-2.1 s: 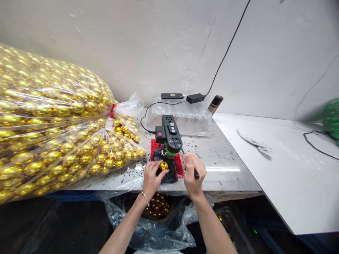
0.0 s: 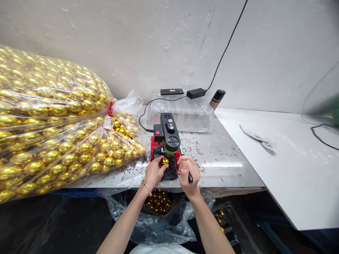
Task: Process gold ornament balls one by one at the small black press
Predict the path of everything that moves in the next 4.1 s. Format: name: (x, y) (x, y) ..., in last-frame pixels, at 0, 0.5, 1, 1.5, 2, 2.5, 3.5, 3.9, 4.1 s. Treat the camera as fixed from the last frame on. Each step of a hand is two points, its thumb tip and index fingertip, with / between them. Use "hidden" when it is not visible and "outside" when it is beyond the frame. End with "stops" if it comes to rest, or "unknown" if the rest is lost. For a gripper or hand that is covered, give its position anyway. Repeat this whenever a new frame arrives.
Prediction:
black press lever handle: (190, 177) (185, 180) (183, 180) (191, 175) (190, 177) (189, 177) (187, 179) stops
gold ornament ball: (165, 162) (166, 162) (167, 161) (163, 201) hidden hidden hidden hidden hidden
gold ornament ball: hidden hidden hidden (151, 215) (152, 185) (156, 173) (166, 162) stops
left hand: (166, 165)/(164, 157) (168, 165)/(165, 158) (168, 164)/(166, 158) (162, 196)/(162, 204) (159, 184)/(157, 177) (157, 170)/(155, 161) (169, 166)/(167, 158) stops
right hand: (184, 164)/(180, 174) (181, 170)/(177, 175) (180, 170)/(175, 175) (185, 162)/(181, 172) (184, 163)/(180, 173) (184, 164)/(180, 174) (182, 168)/(177, 175) (182, 172)/(176, 175) (183, 172)/(176, 175)

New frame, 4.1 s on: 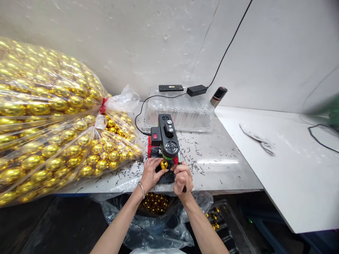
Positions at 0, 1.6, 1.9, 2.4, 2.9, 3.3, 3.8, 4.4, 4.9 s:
black press lever handle: (184, 188) (189, 186) (190, 187) (196, 181) (194, 183) (185, 189) (180, 187) (192, 184) (191, 186)
gold ornament ball: hidden hidden (136, 149) (156, 163) (163, 164) (164, 164) (164, 165) (161, 209) hidden
gold ornament ball: hidden hidden (130, 162) (152, 175) hidden hidden hidden (150, 223) (154, 182)
right hand: (181, 178)/(175, 180) (184, 170)/(178, 182) (183, 171)/(178, 181) (187, 164)/(183, 177) (185, 168)/(180, 178) (181, 176)/(176, 182) (179, 178)/(173, 182) (185, 169)/(180, 181) (184, 170)/(179, 181)

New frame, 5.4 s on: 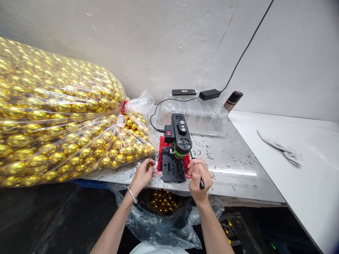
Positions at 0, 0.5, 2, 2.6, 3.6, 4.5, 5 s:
black press lever handle: (201, 183) (200, 184) (203, 181) (200, 185) (207, 177) (201, 181) (201, 184)
left hand: (154, 166)/(154, 166) (145, 164)/(147, 155) (174, 166)/(173, 159) (177, 168)/(176, 160) (176, 171)/(174, 162) (154, 146)/(151, 145) unknown

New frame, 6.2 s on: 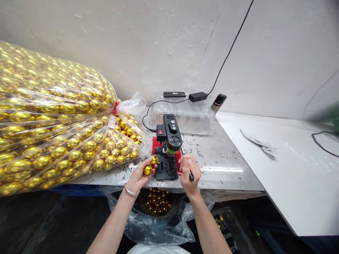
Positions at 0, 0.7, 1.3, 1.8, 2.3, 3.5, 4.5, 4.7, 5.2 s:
black press lever handle: (191, 176) (193, 174) (187, 180) (181, 179) (194, 173) (191, 176) (186, 180) (186, 180) (194, 175)
gold ornament ball: (155, 160) (166, 162) (167, 162) (168, 164) (165, 187) hidden hidden hidden hidden
gold ornament ball: (148, 170) hidden hidden hidden hidden (162, 166) (167, 163) stops
left hand: (153, 158)/(154, 158) (168, 165)/(166, 157) (170, 166)/(167, 159) (169, 166)/(167, 159) (169, 188)/(168, 186) (164, 167)/(161, 162) (170, 166)/(169, 160) stops
right hand: (186, 162)/(181, 172) (186, 160)/(182, 169) (183, 169)/(178, 175) (179, 172)/(174, 175) (188, 159)/(183, 170) (185, 163)/(181, 172) (183, 169)/(177, 174) (184, 170)/(177, 174) (188, 160)/(182, 169)

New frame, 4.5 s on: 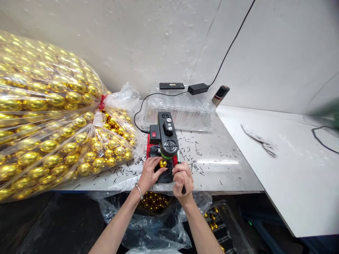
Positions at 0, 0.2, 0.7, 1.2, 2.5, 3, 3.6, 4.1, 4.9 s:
black press lever handle: (183, 189) (183, 189) (192, 185) (191, 185) (188, 185) (188, 186) (188, 186) (188, 186) (183, 188)
gold ornament ball: hidden hidden hidden hidden hidden (135, 156) (154, 162) (162, 163) (163, 163)
gold ornament ball: hidden hidden hidden hidden hidden (126, 169) (148, 174) hidden hidden
left hand: (166, 167)/(164, 160) (166, 168)/(165, 160) (167, 167)/(165, 159) (158, 204)/(160, 193) (140, 139)/(139, 137) (134, 155)/(137, 150) (159, 163)/(157, 158) (164, 166)/(163, 159) (165, 166)/(164, 160)
right hand: (180, 176)/(173, 181) (181, 177)/(173, 180) (185, 167)/(178, 177) (183, 168)/(177, 179) (182, 170)/(177, 182) (182, 170)/(177, 182) (182, 170)/(177, 182) (182, 171)/(176, 182) (180, 176)/(173, 181)

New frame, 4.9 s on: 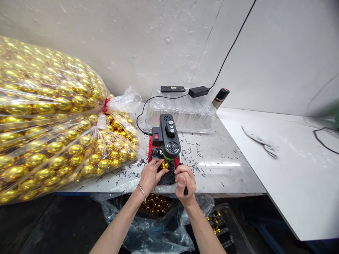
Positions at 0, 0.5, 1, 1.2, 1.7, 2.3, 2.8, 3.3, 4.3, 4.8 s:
black press lever handle: (185, 190) (179, 188) (194, 186) (193, 187) (191, 187) (191, 188) (186, 190) (191, 190) stops
gold ornament ball: (165, 165) (165, 165) (161, 192) (158, 208) hidden hidden hidden hidden hidden hidden
gold ornament ball: hidden hidden hidden (144, 226) (150, 178) (162, 166) (165, 165) (165, 165) hidden hidden
left hand: (167, 169)/(166, 162) (166, 169)/(166, 162) (164, 194)/(162, 190) (155, 202)/(157, 212) (152, 179)/(153, 173) (165, 167)/(163, 160) (168, 169)/(166, 162) (168, 169)/(166, 162) (136, 147)/(138, 149) (142, 142)/(141, 142)
right hand: (182, 178)/(175, 183) (178, 179)/(173, 182) (187, 167)/(181, 180) (186, 169)/(180, 181) (185, 170)/(180, 182) (183, 172)/(178, 181) (182, 178)/(176, 182) (185, 174)/(180, 183) (186, 169)/(181, 182) (185, 170)/(181, 183)

